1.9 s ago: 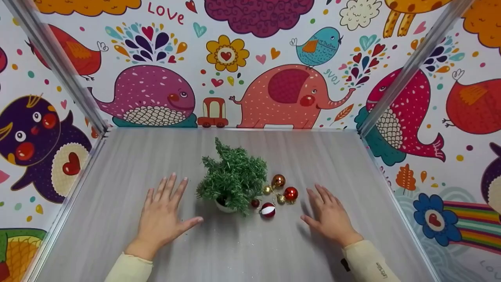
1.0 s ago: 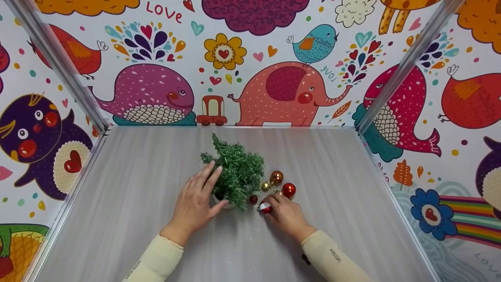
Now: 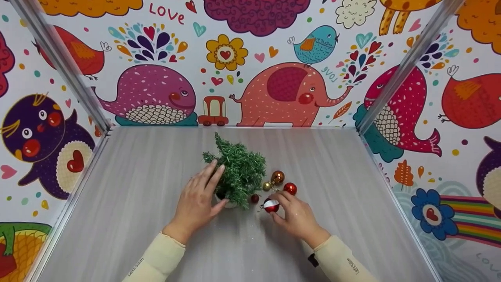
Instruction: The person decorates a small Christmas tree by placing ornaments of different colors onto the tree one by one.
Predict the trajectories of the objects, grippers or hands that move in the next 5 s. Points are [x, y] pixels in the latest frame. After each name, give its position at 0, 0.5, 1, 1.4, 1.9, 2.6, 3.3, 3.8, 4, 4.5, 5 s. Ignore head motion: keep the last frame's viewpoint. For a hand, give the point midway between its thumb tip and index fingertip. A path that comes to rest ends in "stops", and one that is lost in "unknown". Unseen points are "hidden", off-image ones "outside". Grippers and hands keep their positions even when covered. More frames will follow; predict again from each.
red and white ball ornament: [271, 204] [265, 206] [261, 209] [256, 212] [255, 213] [247, 222] [247, 221] [249, 213] stops
left hand: [225, 187] [227, 187] [237, 203] [244, 221] [243, 221] [241, 218] [240, 218] [239, 211] [238, 210] [238, 211] [238, 214]
right hand: [270, 209] [265, 209] [261, 212] [257, 216] [256, 217] [253, 222] [251, 217] [252, 208] stops

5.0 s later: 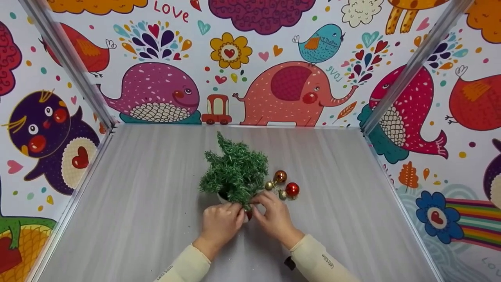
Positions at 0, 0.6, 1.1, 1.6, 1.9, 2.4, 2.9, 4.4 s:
left hand: [240, 213] [239, 195] [240, 194] [245, 194] [245, 194] [246, 198] [240, 198] [220, 189]
right hand: [252, 208] [267, 205] [291, 198] [294, 191] stops

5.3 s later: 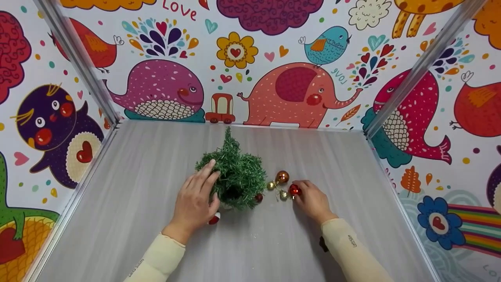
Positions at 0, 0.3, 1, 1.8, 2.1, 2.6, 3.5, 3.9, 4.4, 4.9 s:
shiny red ball ornament: [294, 190] [297, 190] [291, 186] [266, 199] [262, 206] [259, 211] [244, 224] [245, 214] [247, 205] [248, 204]
left hand: [217, 186] [217, 185] [218, 186] [228, 195] [243, 213] [242, 209] [245, 209] [241, 208] [242, 200] [245, 196]
right hand: [294, 193] [296, 191] [290, 189] [267, 200] [265, 205] [261, 210] [248, 213] [252, 209] [255, 200] [257, 198]

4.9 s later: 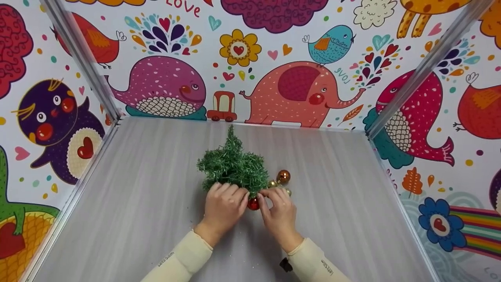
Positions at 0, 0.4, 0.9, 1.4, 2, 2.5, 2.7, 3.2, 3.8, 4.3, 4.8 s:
shiny red ball ornament: [254, 203] [253, 205] [249, 214] stops
left hand: [246, 195] [249, 193] [246, 199] [247, 197] [253, 189] [254, 189] [254, 189] [252, 190] [241, 195] [231, 196] [226, 195]
right hand: [259, 197] [259, 196] [257, 202] [259, 203] [289, 195] stops

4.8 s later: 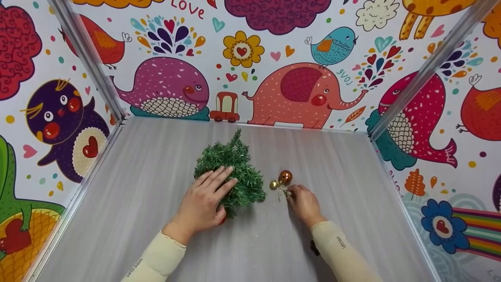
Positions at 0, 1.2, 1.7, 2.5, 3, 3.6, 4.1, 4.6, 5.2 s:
small gold ball ornament: [289, 193] [291, 194] [279, 198] [256, 208] [250, 209] [251, 209] [251, 215] [243, 217] [241, 216]
left hand: [228, 194] [229, 195] [230, 195] [241, 206] [241, 210] [243, 212] [234, 212] [237, 211] [234, 214]
right hand: [289, 196] [289, 197] [278, 202] [255, 211] [250, 212] [251, 212] [250, 218] [246, 219] [243, 216]

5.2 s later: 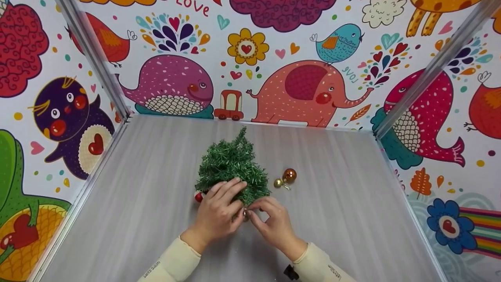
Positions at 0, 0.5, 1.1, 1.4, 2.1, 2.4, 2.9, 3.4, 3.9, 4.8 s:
left hand: [239, 211] [237, 204] [236, 201] [236, 204] [245, 195] [245, 196] [244, 197] [242, 197] [242, 196] [233, 196]
right hand: [248, 213] [253, 204] [252, 201] [252, 205] [260, 204] [272, 202] [271, 200] [268, 198] stops

